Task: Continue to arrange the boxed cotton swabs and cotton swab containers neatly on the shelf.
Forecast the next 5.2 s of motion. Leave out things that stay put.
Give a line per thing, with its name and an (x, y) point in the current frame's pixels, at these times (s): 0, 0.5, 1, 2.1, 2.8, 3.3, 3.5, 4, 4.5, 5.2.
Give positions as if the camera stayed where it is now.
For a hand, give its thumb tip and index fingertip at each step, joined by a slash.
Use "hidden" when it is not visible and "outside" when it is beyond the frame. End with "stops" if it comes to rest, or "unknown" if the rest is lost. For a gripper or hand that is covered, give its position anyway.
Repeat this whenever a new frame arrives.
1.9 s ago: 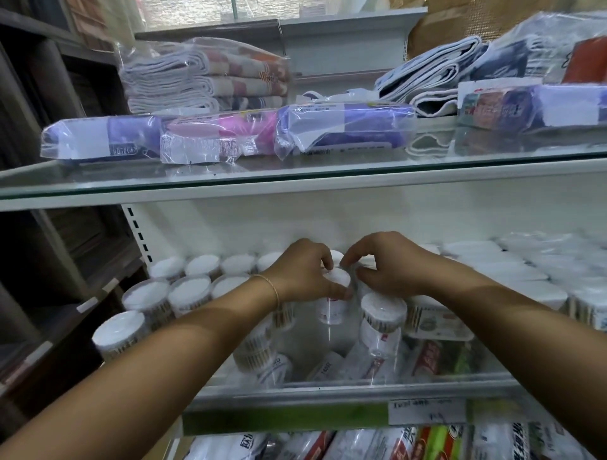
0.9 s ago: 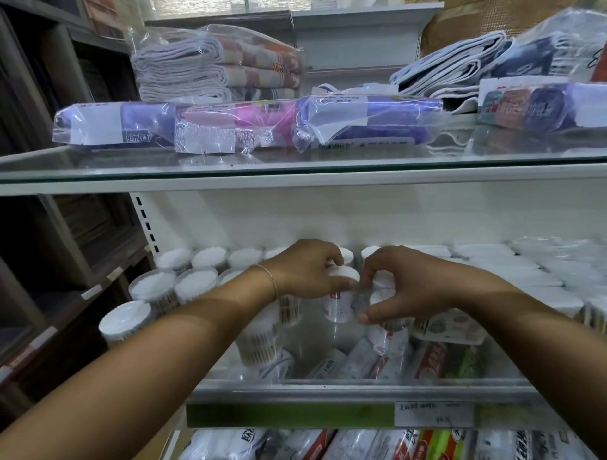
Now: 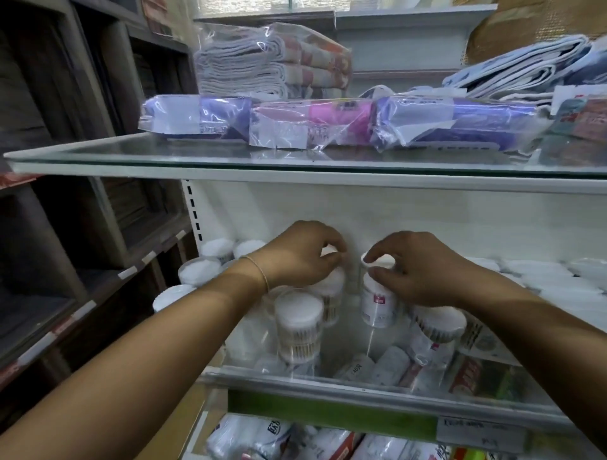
small white swab tub with red logo: (174, 299) (174, 299) (177, 318) (361, 260) (385, 320) (387, 331) (389, 333) (387, 333) stops
clear round swab tub with green label: (327, 297) (327, 297) (327, 297) (327, 297) (327, 297) (327, 297) (327, 297) (327, 297) (317, 298) (309, 299)
left hand: (345, 251)/(348, 249) (204, 253)/(185, 269) (198, 307)/(173, 294) (340, 245)/(358, 210) (370, 308)/(388, 294) (373, 319)/(393, 303) (379, 324)/(391, 312) (374, 325)/(386, 310) (353, 324)/(365, 281) (302, 329)/(317, 270)
right hand: (368, 267)/(361, 258) (254, 259)/(249, 248) (216, 277)/(213, 268) (380, 264)/(371, 205) (384, 318)/(383, 297) (384, 334)/(386, 309) (383, 334)/(384, 307) (384, 329)/(386, 307) (361, 319)/(368, 278) (315, 293)/(315, 272)

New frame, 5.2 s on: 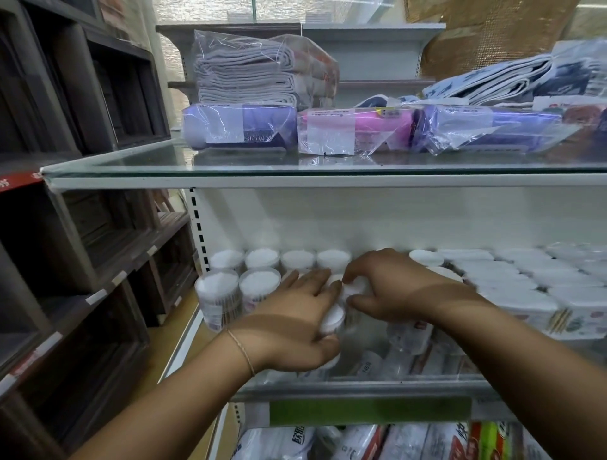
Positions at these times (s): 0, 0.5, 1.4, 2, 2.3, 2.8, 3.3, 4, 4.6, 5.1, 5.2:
clear round swab tub with green label: (333, 261) (333, 261) (333, 261) (344, 278) (351, 278) (356, 276) (353, 276) (352, 267) (351, 259) stops
clear round swab tub with green label: (353, 300) (344, 326) (324, 332) (317, 332) (317, 332) (317, 332) (317, 332) (321, 334) (355, 330) (372, 310) (372, 308)
clear round swab tub with green label: (327, 327) (308, 334) (287, 337) (271, 340) stops
left hand: (339, 331)/(343, 272) (326, 337)/(316, 276) (347, 320)/(321, 286) (329, 268)/(331, 265) (326, 255)/(335, 250) (330, 264)/(348, 259) (336, 264)/(352, 256) (327, 261)/(333, 266) (328, 276)/(344, 274) (349, 292)/(363, 275) (353, 295)/(365, 280)
right hand: (344, 295)/(338, 274) (332, 320)/(340, 297) (334, 243)/(345, 248) (337, 264)/(345, 257) (352, 265)/(340, 255) (354, 266)/(346, 252) (356, 265)/(346, 254) (315, 308)/(317, 299) (336, 313)/(347, 293) (345, 292)/(370, 281) (345, 290)/(372, 280)

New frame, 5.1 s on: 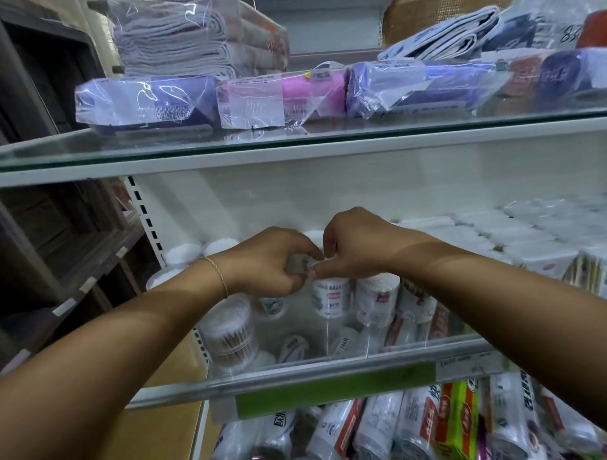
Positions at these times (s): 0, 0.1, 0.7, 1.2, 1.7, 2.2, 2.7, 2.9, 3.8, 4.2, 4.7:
clear round swab tub with green label: (331, 289) (330, 288) (325, 277) (323, 271) stops
clear round swab tub with green label: (272, 302) (272, 302) (272, 302) (272, 302) (273, 301) (297, 315) (333, 315) (340, 311) (342, 310) (338, 303) (338, 303)
left hand: (309, 274)/(324, 255) (313, 277)/(326, 259) (319, 272)/(318, 252) (274, 247)/(275, 250) (272, 277)/(276, 278) (302, 292)/(298, 296) (339, 289)/(339, 293) (345, 285)/(345, 287) (341, 279)/(343, 276) (233, 220)/(251, 213) (235, 247)/(249, 251)
right hand: (305, 274)/(331, 259) (305, 272)/(333, 258) (331, 243)/(324, 239) (301, 245)/(299, 244) (284, 279)/(269, 271) (301, 298)/(301, 289) (342, 299)/(345, 292) (348, 295)/(352, 290) (344, 279)/(349, 281) (293, 235)/(291, 229) (269, 248)/(258, 233)

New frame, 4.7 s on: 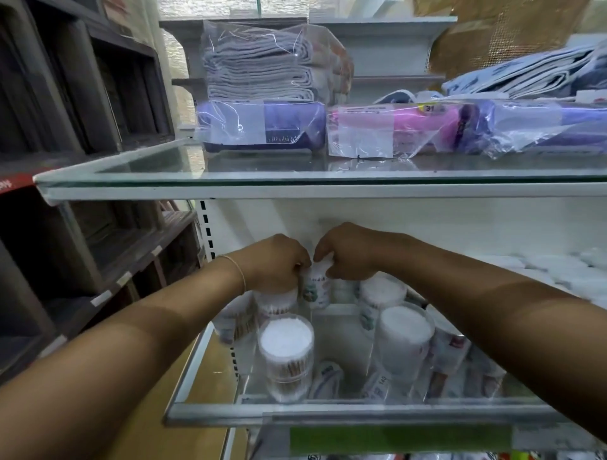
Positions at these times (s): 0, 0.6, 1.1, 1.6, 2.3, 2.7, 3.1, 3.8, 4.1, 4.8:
clear round swab tub with green label: (316, 284) (331, 285) (331, 286) (333, 286) (331, 285) (332, 269) stops
clear round swab tub with green label: (276, 303) (276, 303) (276, 303) (276, 303) (276, 303) (277, 306) (301, 304) (328, 319) (331, 317) (335, 310)
left hand: (291, 267)/(303, 271) (302, 273)/(316, 278) (306, 276)/(320, 275) (311, 273)/(318, 267) (293, 265)/(283, 271) (299, 282)/(284, 293) (310, 292)/(314, 296) (326, 291)/(330, 264) (334, 290)/(326, 278) (338, 281)/(321, 286)
right hand: (325, 271)/(312, 254) (331, 273)/(331, 258) (333, 273)/(333, 258) (331, 273)/(336, 259) (317, 265)/(315, 254) (309, 276)/(306, 274) (318, 288)/(314, 280) (338, 305)/(332, 298) (342, 306)/(338, 298) (348, 299)/(343, 292)

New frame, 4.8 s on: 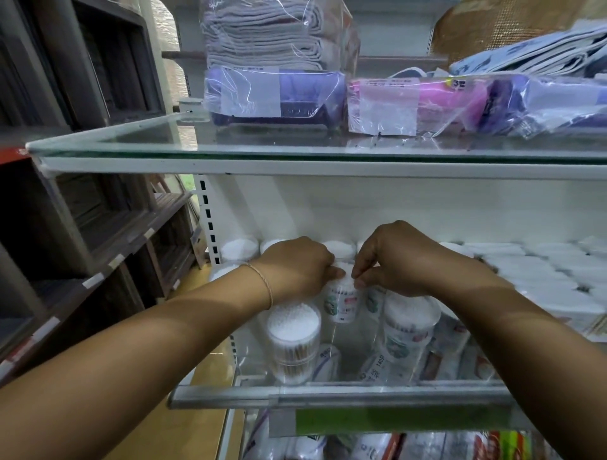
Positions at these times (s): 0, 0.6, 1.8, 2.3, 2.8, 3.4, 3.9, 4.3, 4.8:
clear round swab tub with green label: (293, 338) (293, 339) (335, 349) (353, 337) (357, 338) (355, 332) stops
left hand: (343, 265)/(325, 270) (308, 311)/(306, 299) (357, 309)/(317, 294) (353, 325)/(340, 289) (375, 330)/(337, 305) (368, 318)/(344, 296) (366, 318)/(350, 295) (253, 233)/(259, 235) (248, 245)/(268, 239)
right hand: (353, 283)/(348, 276) (319, 286)/(319, 287) (331, 355)/(337, 313) (381, 314)/(360, 313) (371, 328)/(359, 312) (361, 329)/(360, 306) (361, 299)/(361, 300) (335, 254)/(327, 250) (267, 251)/(288, 253)

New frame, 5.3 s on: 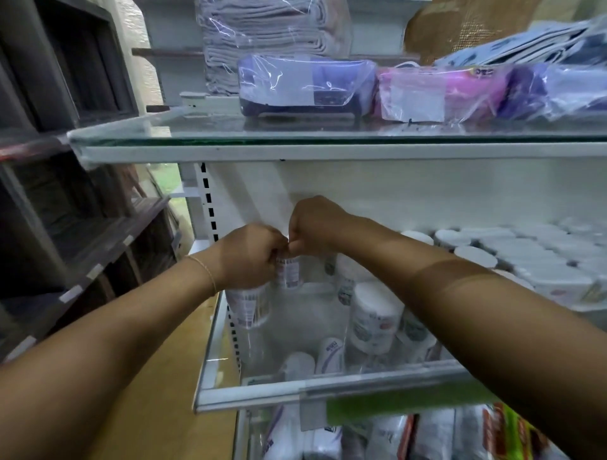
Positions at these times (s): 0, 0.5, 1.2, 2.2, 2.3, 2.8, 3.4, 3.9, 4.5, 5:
clear round swab tub with green label: (288, 267) (289, 268) (293, 271) (295, 273) (296, 273) (301, 265) (302, 262) (299, 262) (302, 265) (315, 280)
clear round swab tub with green label: (249, 303) (249, 303) (249, 303) (249, 303) (249, 303) (249, 303) (249, 303) (249, 303) (252, 301) (278, 304)
left hand: (270, 257)/(276, 260) (267, 256)/(272, 260) (272, 256)/(293, 255) (270, 251)/(287, 247) (274, 252)/(289, 247) (281, 250)/(292, 239) (281, 249)/(293, 237) (246, 250)/(257, 245) (247, 277)/(254, 276) (272, 276)/(261, 288)
right hand: (279, 251)/(299, 246) (278, 253)/(293, 241) (295, 259)/(296, 248) (299, 259)/(298, 250) (301, 259)/(297, 250) (305, 251)/(303, 242) (301, 247)/(302, 238) (290, 241)/(289, 229) (295, 236)/(291, 239) (302, 264)/(293, 263)

